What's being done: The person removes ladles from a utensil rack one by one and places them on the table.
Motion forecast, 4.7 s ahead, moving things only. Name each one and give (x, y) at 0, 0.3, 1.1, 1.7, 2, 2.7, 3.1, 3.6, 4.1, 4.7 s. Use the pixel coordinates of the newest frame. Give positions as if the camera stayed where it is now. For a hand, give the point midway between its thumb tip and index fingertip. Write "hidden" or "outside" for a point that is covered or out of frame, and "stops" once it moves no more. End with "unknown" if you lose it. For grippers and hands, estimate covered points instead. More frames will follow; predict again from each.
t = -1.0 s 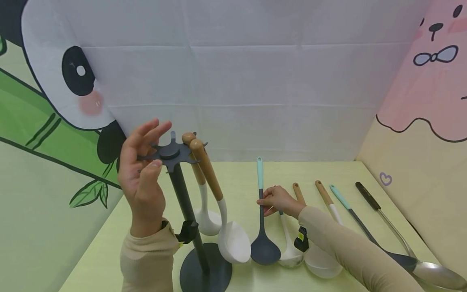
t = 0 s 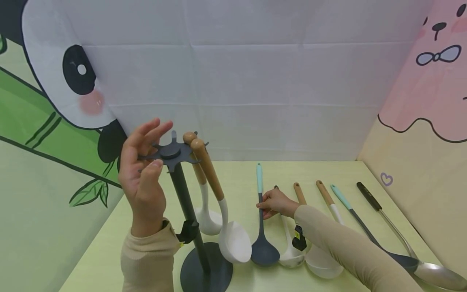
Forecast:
dark ladle with mint handle: (261, 221) (261, 222) (263, 223) (264, 225) (264, 225) (264, 225) (266, 225) (267, 226) (269, 233) (269, 233)
left hand: (150, 144) (150, 144) (150, 145) (150, 144) (150, 143) (147, 144) (145, 142) (143, 143) stops
right hand: (252, 206) (252, 207) (252, 209) (254, 210) (252, 212) (252, 214) (253, 213) (254, 213) (254, 201) (232, 174)

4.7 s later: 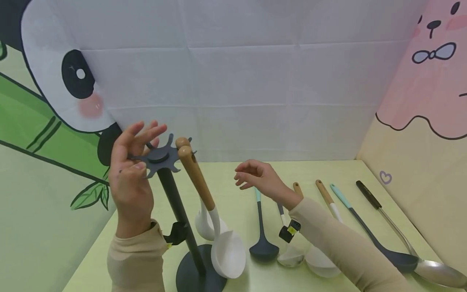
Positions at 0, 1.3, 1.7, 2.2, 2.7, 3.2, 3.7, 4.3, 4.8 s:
white ladle with wooden handle: (214, 214) (211, 217) (212, 218) (212, 215) (214, 214) (217, 212) (221, 213) (226, 210) (237, 194)
right hand: (230, 174) (204, 221) (205, 222) (205, 220) (206, 218) (209, 218) (213, 217) (219, 215) (227, 198)

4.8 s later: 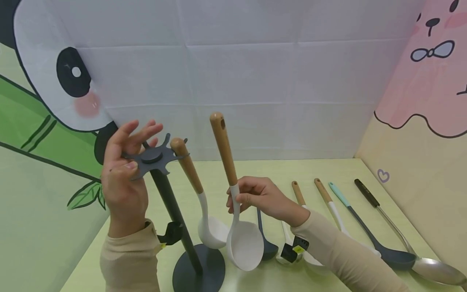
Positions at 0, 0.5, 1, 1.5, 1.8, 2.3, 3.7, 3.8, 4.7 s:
white ladle with wooden handle: (235, 193) (241, 186) (243, 185) (242, 188) (242, 191) (240, 194) (235, 200) (235, 200) (233, 204)
dark gray utensil rack: (174, 212) (172, 212) (169, 214) (166, 216) (165, 216) (163, 217) (161, 217) (161, 217) hidden
left hand: (131, 144) (128, 143) (123, 143) stops
right hand: (225, 197) (229, 186) (232, 181) (232, 184) (232, 186) (231, 188) (227, 191) (227, 192) (224, 194)

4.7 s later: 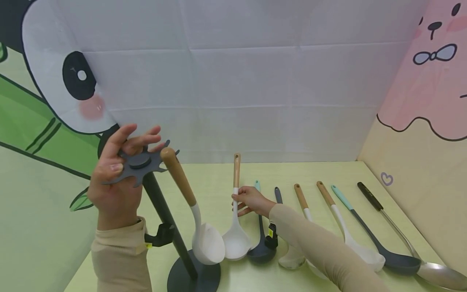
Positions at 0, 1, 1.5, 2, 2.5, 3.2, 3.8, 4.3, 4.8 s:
white ladle with wooden handle: (236, 206) (235, 211) (236, 214) (237, 217) stops
right hand: (226, 196) (226, 200) (226, 204) (228, 207) (228, 209) (231, 209) (235, 190) (233, 190) (232, 194)

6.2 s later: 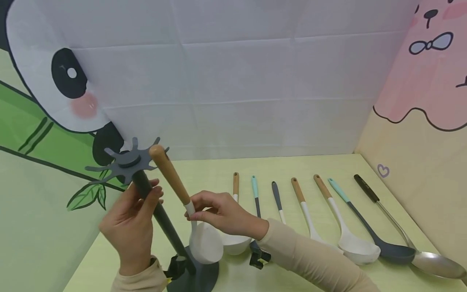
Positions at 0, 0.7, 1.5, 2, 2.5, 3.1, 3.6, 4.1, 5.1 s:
white ladle with wooden handle: (190, 208) (190, 204) (200, 199) (211, 182) (215, 174) (214, 177) (212, 178) (207, 183) (201, 191)
dark gray utensil rack: (161, 217) (162, 218) (156, 218) (154, 219) (149, 219) (146, 222) (142, 223) stops
left hand: (148, 182) (148, 183) (143, 185) (139, 186) (137, 188) (133, 190) (131, 191) stops
right hand: (184, 213) (186, 210) (195, 205) (204, 188) (207, 178) (206, 177) (204, 177) (200, 181) (193, 188)

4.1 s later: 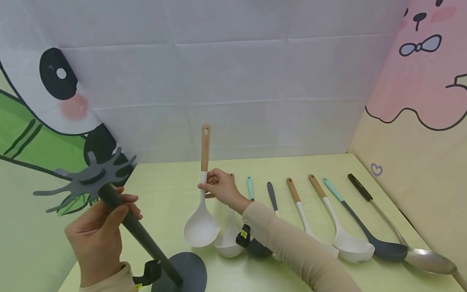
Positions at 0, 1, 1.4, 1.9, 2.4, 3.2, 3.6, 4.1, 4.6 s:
white ladle with wooden handle: (203, 185) (196, 193) (195, 196) (195, 197) (196, 197) (198, 198) (199, 201) (202, 203) (203, 206)
right hand: (195, 183) (188, 190) (187, 192) (187, 192) (188, 192) (190, 192) (191, 195) (194, 200) (196, 201)

